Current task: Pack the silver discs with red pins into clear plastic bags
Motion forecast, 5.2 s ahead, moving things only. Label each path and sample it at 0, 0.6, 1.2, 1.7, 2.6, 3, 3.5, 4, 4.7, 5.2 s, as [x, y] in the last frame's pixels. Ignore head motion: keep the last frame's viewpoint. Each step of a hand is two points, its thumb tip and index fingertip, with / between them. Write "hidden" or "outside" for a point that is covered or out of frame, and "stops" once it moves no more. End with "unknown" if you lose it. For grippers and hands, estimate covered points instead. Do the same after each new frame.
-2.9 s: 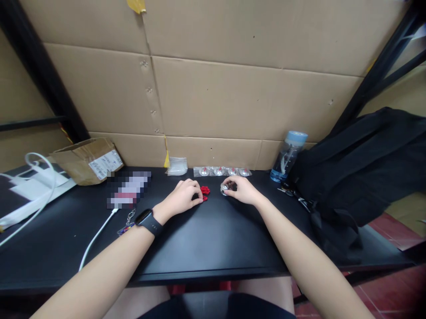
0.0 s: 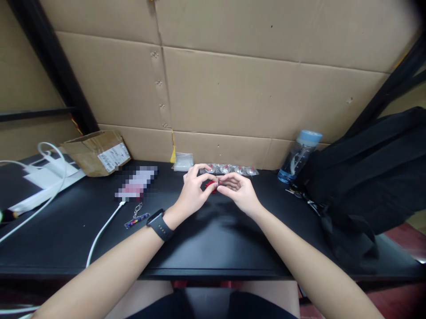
silver disc: [218, 183] [218, 187] [222, 210] stops
red pin: [215, 183] [218, 187] [224, 205] stops
silver disc: hidden hidden hidden [232, 188] [231, 188] [228, 181] [220, 181] [217, 181] [220, 184] [212, 191]
red pin: hidden hidden hidden hidden [209, 198] [211, 185] [215, 181] [215, 181] [217, 184] [217, 189]
left hand: [215, 182]/[216, 183] [215, 182]/[218, 181] [206, 188]/[208, 187] [208, 193]/[209, 192] [208, 195]/[207, 197] [210, 185]/[209, 186] [213, 181]/[213, 183] [213, 182]/[215, 182] [216, 183]/[216, 184] [218, 195]/[217, 188]
right hand: [218, 189]/[221, 181] [220, 185]/[220, 189] [223, 195]/[223, 199] [232, 193]/[229, 187] [235, 190]/[232, 183] [228, 188]/[229, 180] [220, 190]/[223, 177] [217, 193]/[220, 179] [221, 185]/[220, 188] [221, 189]/[221, 192]

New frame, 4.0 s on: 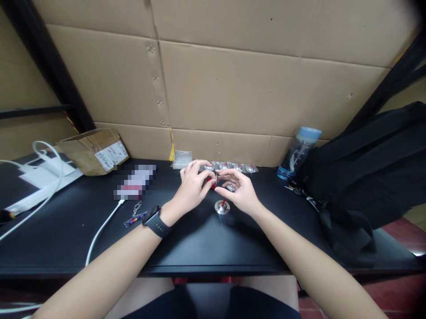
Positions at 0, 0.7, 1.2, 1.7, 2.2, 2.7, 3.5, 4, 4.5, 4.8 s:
silver disc: [222, 207] [222, 207] [222, 207] [221, 208] [222, 181] [221, 180] [220, 181] stops
red pin: [224, 203] [224, 203] [224, 203] [223, 202] [226, 181] [225, 180] [223, 181] [222, 180] [221, 183] [223, 185]
silver disc: [217, 178] [220, 181] [212, 189] [212, 191] [214, 183] [216, 179] [217, 180] [217, 181] stops
left hand: [213, 179]/[214, 180] [215, 180]/[216, 181] [217, 193]/[217, 186] [215, 188]/[213, 189] [212, 181]/[210, 183] [215, 180]/[212, 181] [213, 179]/[213, 181] [214, 180]/[212, 180] [214, 181]/[212, 181] [210, 183]/[209, 185]
right hand: [216, 191]/[220, 176] [220, 183]/[219, 186] [221, 187]/[221, 189] [222, 204]/[221, 200] [225, 182]/[226, 184] [223, 180]/[225, 180] [221, 180]/[223, 181] [219, 181]/[222, 181] [219, 184]/[216, 174] [217, 192]/[216, 177]

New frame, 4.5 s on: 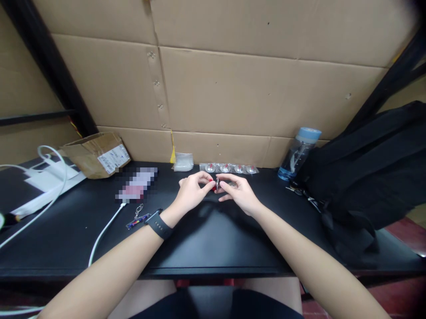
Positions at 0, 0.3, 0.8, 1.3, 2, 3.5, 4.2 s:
silver disc: [218, 184] [219, 185] [221, 184] [223, 182] [211, 195] [211, 210] [199, 210]
red pin: [221, 184] [224, 187] [227, 182] [229, 181] [217, 194] hidden hidden
silver disc: [217, 184] [218, 185] [220, 183] [222, 181] [210, 195] [210, 210] [198, 210]
red pin: [214, 183] [215, 186] [217, 185] [218, 183] [207, 201] [207, 210] [202, 210]
clear plastic bag: hidden hidden hidden [193, 193] [191, 210] [193, 209] [195, 210]
left hand: [214, 182]/[212, 183] [211, 185]/[210, 186] [181, 179]/[184, 171] [183, 200]/[191, 193] [192, 236]/[198, 217] [195, 242]/[204, 224] [194, 245]/[204, 228]
right hand: [219, 186]/[217, 176] [217, 194]/[216, 179] [220, 191]/[219, 177] [221, 190]/[223, 174] [213, 206]/[206, 189] [205, 221]/[207, 211] [204, 212]/[207, 206]

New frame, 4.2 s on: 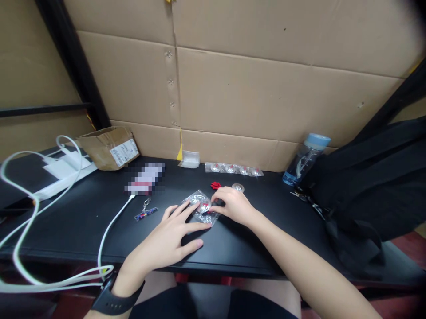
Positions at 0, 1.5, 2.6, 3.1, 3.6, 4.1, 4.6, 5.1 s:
clear plastic bag: [201, 207] [199, 207] [198, 208] [211, 181] [217, 166] [224, 165] stops
left hand: [199, 241]/[209, 225] [188, 211]/[186, 214] [190, 213]/[189, 200] [188, 213]/[187, 198] [187, 216]/[189, 202] [209, 191]/[216, 188] [215, 181]/[216, 181] [217, 185]/[217, 186]
right hand: [209, 210]/[212, 204] [208, 208]/[208, 207] [208, 210]/[204, 197] unknown

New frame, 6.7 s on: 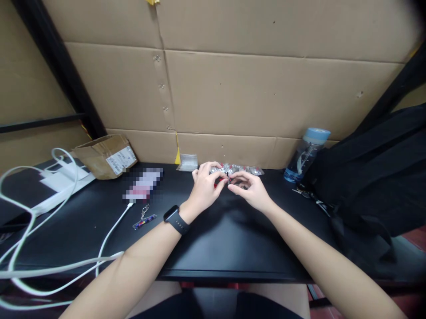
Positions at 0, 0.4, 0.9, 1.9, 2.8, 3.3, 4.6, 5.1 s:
silver disc: [228, 179] [230, 182] [233, 180] [229, 192] [234, 203] stops
red pin: [225, 179] [228, 181] [232, 180] [231, 190] [231, 198] stops
silver disc: hidden hidden hidden [240, 188] [240, 188] [238, 188] [233, 178] [234, 178]
red pin: hidden hidden hidden hidden hidden [212, 186] [221, 173] [223, 175]
left hand: [225, 180]/[226, 181] [227, 180]/[227, 181] [227, 180]/[227, 181] [232, 201]/[232, 192] [216, 186]/[221, 184] [212, 184]/[214, 186] [219, 176]/[222, 174] [223, 176]/[224, 178]
right hand: [230, 188]/[230, 179] [232, 183]/[231, 182] [232, 186]/[232, 180] [233, 189]/[233, 191] [237, 193]/[233, 187] [237, 193]/[234, 184] [233, 186]/[234, 175] [234, 184]/[236, 174]

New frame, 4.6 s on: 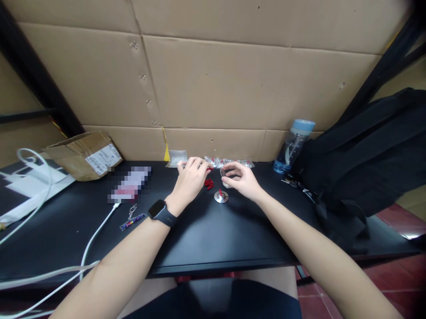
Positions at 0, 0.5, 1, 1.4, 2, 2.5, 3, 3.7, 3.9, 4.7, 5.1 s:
silver disc: [222, 172] [222, 171] [221, 172] [220, 172] [218, 168] [213, 196] [213, 195] [219, 180] [220, 176] stops
red pin: [210, 167] [213, 170] [217, 172] [217, 173] [216, 167] [213, 196] [214, 196] [218, 180] [219, 177] [217, 175] [214, 175]
left hand: [209, 170]/[211, 168] [213, 171]/[213, 173] [216, 172]/[217, 173] [216, 172]/[218, 173] [214, 167]/[216, 170] [205, 176]/[206, 176] [215, 204]/[216, 191] [219, 186]/[219, 175] [220, 181]/[218, 172] [220, 177]/[219, 180] [216, 177]/[217, 176]
right hand: [223, 180]/[224, 169] [223, 178]/[225, 167] [221, 184]/[224, 167] [220, 184]/[225, 171] [223, 174]/[223, 176] [225, 177]/[226, 179] [225, 184]/[222, 182] [219, 193]/[218, 172] [217, 187]/[219, 171] [219, 185]/[218, 168] [220, 185]/[220, 168]

